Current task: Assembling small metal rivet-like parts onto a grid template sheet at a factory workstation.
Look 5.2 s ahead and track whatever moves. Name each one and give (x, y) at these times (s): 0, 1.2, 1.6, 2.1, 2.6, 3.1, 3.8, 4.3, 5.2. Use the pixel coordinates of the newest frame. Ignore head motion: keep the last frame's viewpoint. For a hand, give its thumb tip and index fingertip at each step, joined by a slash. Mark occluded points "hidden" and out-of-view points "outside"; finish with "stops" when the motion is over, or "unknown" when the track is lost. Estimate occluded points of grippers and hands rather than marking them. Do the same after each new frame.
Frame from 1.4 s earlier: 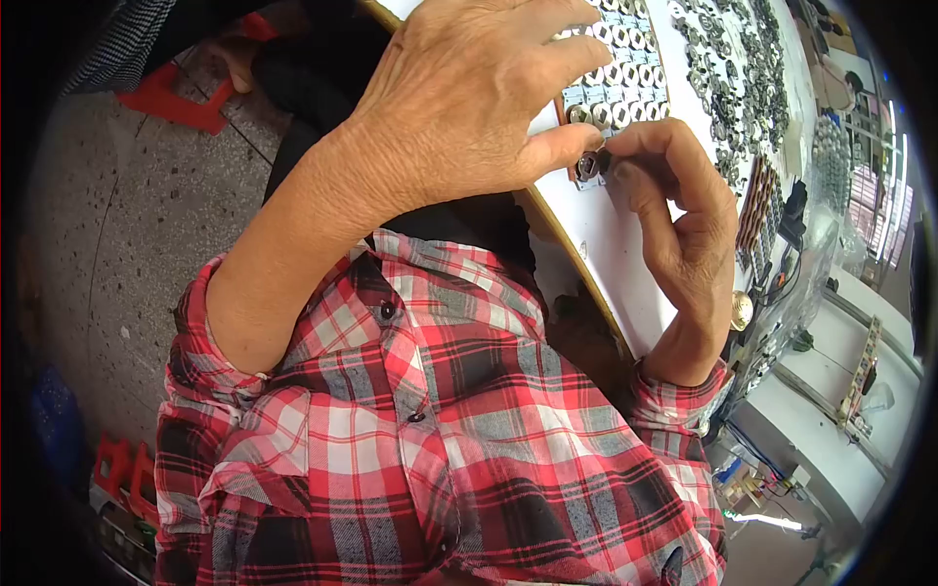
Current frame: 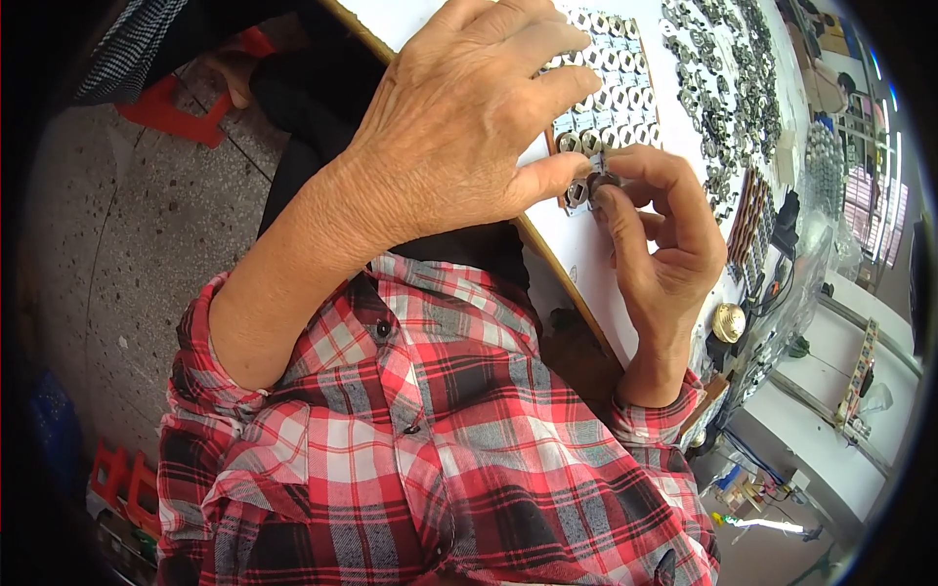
small round metal clip: hidden (678, 210) (690, 193) (675, 183) (662, 183) (656, 220) (686, 198) (672, 168) (605, 190)
left hand: (578, 157)/(593, 73) (529, 147)/(573, 81) (538, 152)/(590, 84) (537, 152)/(588, 86) (544, 152)/(594, 81) (610, 205)/(652, 192) (659, 215)/(663, 197) (566, 207)/(615, 151) (565, 203)/(608, 147)
right hand: (609, 188)/(616, 166) (681, 222)/(685, 203) (688, 193)/(682, 181) (676, 188)/(672, 156) (663, 187)/(672, 148) (654, 210)/(663, 149) (689, 205)/(679, 179) (676, 184)/(676, 178) (617, 189)/(620, 172)

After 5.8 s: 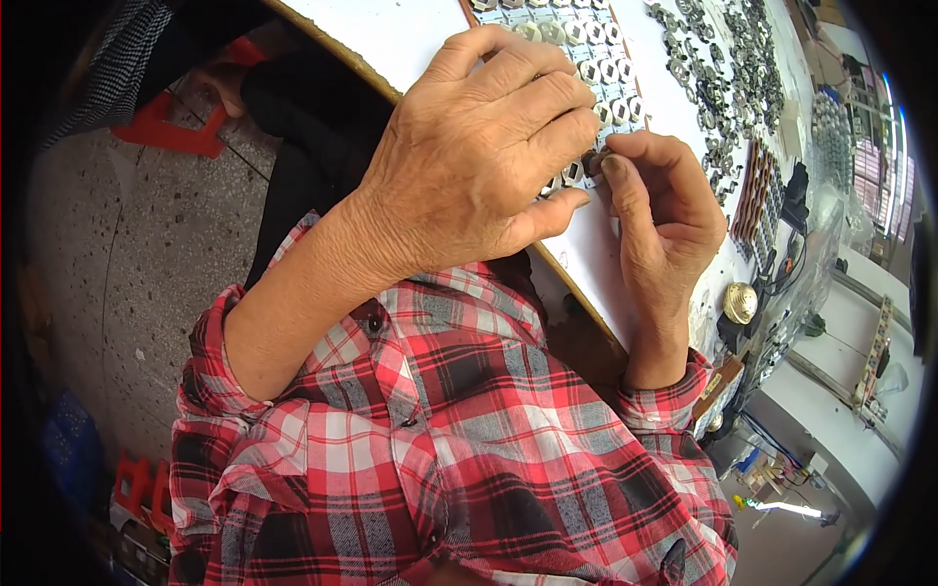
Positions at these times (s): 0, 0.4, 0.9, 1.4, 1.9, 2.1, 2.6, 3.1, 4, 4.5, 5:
grid sheet filled with metal parts: (583, 66) (578, 65) (581, 70) (582, 88) (573, 93) (561, 68) (561, 68) (564, 66) (557, 82) (565, 86) hidden
small round metal clip: hidden hidden hidden (669, 209) (676, 211) (682, 223) (652, 217) (627, 153) (603, 170) stops
small round metal clip: hidden hidden hidden hidden hidden hidden hidden hidden hidden (681, 181) (648, 179)
left hand: (557, 186)/(590, 123) (560, 187)/(591, 123) (561, 187)/(590, 122) (549, 175)/(585, 117) (563, 172)/(603, 110) (623, 230)/(666, 168) (635, 211)/(658, 184) (567, 179)/(604, 107) (557, 177)/(593, 111) (558, 174)/(590, 112) unknown
right hand: (611, 164)/(615, 139) (608, 168)/(617, 151) (601, 175)/(598, 157) (701, 221)/(702, 207) (685, 213)/(685, 197) (710, 227)/(702, 195) (649, 235)/(676, 189) (639, 156)/(638, 139) (650, 159)/(650, 144) (687, 172)/(687, 173) (660, 176)/(651, 167)

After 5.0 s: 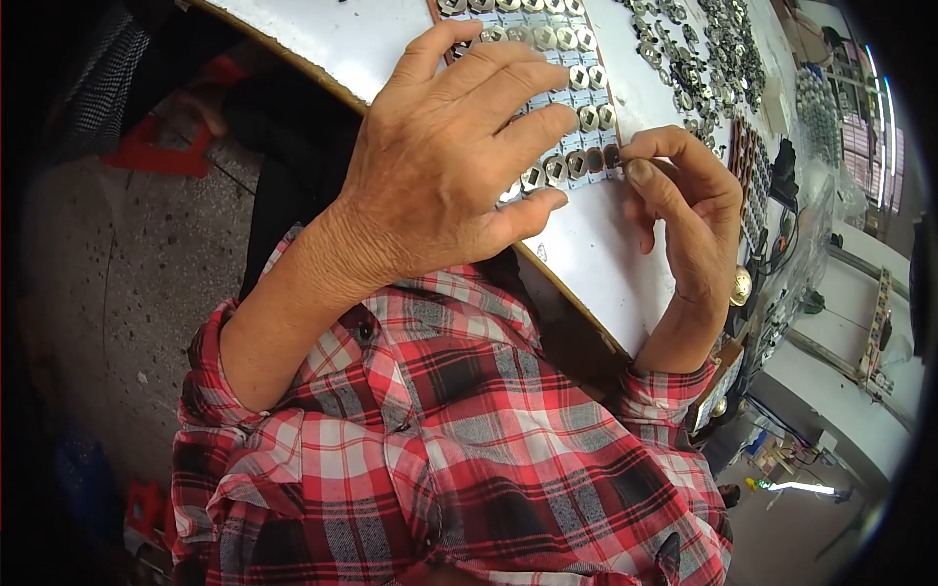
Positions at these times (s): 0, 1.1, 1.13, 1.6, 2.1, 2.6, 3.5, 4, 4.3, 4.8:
small round metal clip: (624, 166) (596, 162) (600, 162) (607, 156) (620, 157) (627, 149) (640, 190) (640, 197) (644, 196) (621, 152)
right hand: (636, 161)/(626, 153) (605, 164)/(603, 143) (606, 163)/(606, 143) (610, 155)/(617, 135) (627, 156)/(626, 139) (638, 147)/(637, 125) (652, 178)/(633, 166) (653, 179)/(633, 165) (658, 182)/(641, 165) (631, 153)/(633, 136)

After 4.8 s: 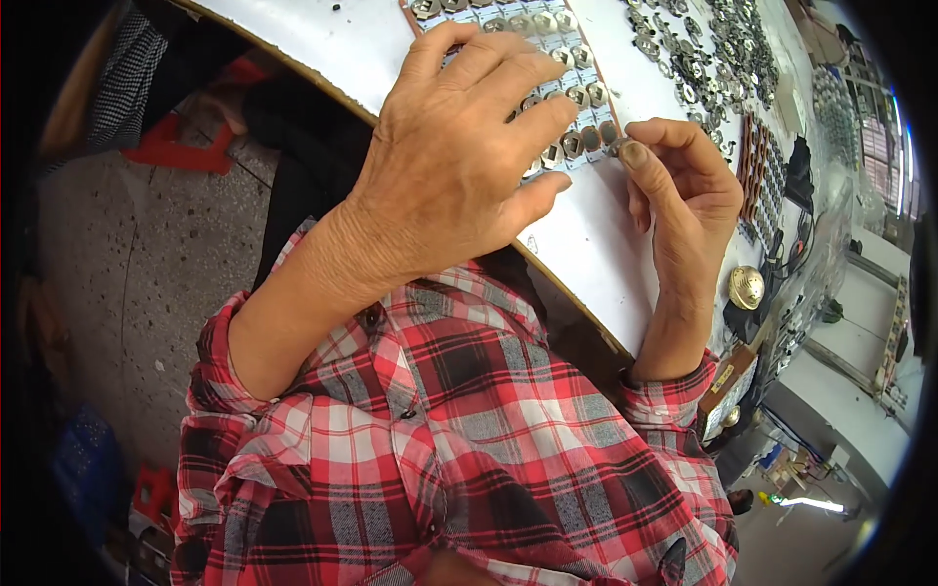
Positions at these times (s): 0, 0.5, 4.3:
small round metal clip: (620, 146) (599, 151) (622, 180)
left hand: (538, 173)/(569, 110) (534, 171)/(557, 108) (598, 189)/(611, 166)
right hand: (629, 146)/(632, 130) (606, 149)/(609, 132) (635, 180)/(642, 162)

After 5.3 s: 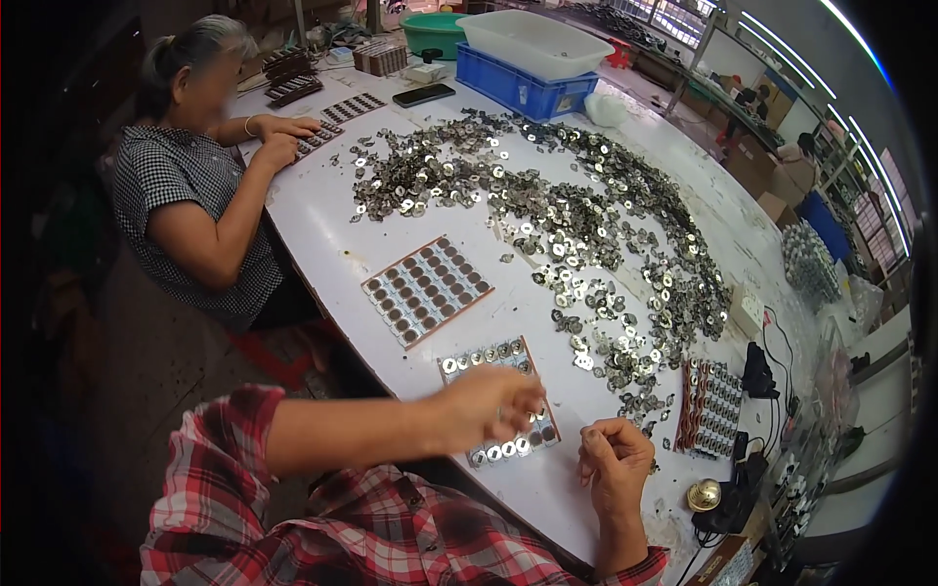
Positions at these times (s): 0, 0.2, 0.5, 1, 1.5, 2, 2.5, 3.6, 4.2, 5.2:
small round metal clip: hidden hidden hidden hidden (614, 438) (578, 441) (539, 458) (561, 431) (542, 433) (534, 440)
left hand: (538, 376)/(544, 398) (576, 94)/(559, 73) (513, 63)/(493, 91) (424, 350)/(426, 352) (416, 411)/(420, 405) (479, 441)/(489, 435) (534, 451)/(539, 440) (505, 436)/(505, 398) (506, 450)/(502, 401) (509, 448)/(507, 408)
right hand: (592, 429)/(588, 435) (588, 425)/(584, 432) (565, 444)/(567, 446) (648, 405)/(653, 395) (626, 437)/(627, 428) (601, 437)/(593, 429) (574, 456)/(560, 445) (573, 430)/(568, 412) (553, 433)/(562, 413) (548, 441)/(547, 432)

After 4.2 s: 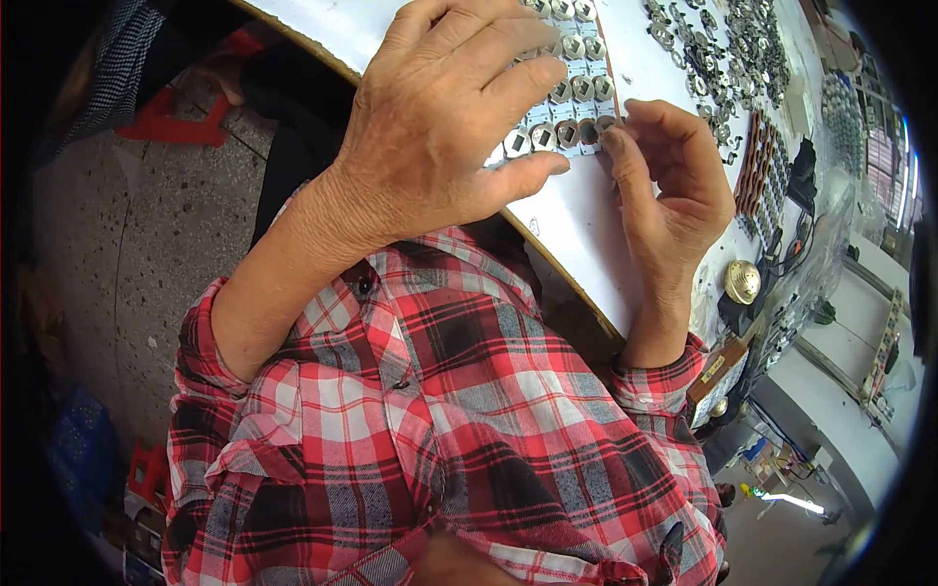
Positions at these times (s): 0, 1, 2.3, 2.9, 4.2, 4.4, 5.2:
grid sheet filled with metal parts: (542, 62) (553, 68) (534, 66) (538, 64) (541, 57) (528, 52) (772, 165)
small round metal clip: hidden hidden (668, 141) (611, 137) (611, 120) (611, 120) hidden
left hand: (548, 151)/(552, 58) (551, 147)/(557, 73) (598, 119)/(596, 43) (549, 151)/(547, 64) (538, 141)/(559, 63) (524, 131)/(526, 25) (311, 58)/(309, 11)
right hand: (612, 135)/(633, 107) (602, 147)/(602, 131) (674, 145)/(669, 117) (621, 135)/(622, 120) (622, 131)/(630, 106) (542, 159)/(662, 69) (756, 165)/(792, 190)

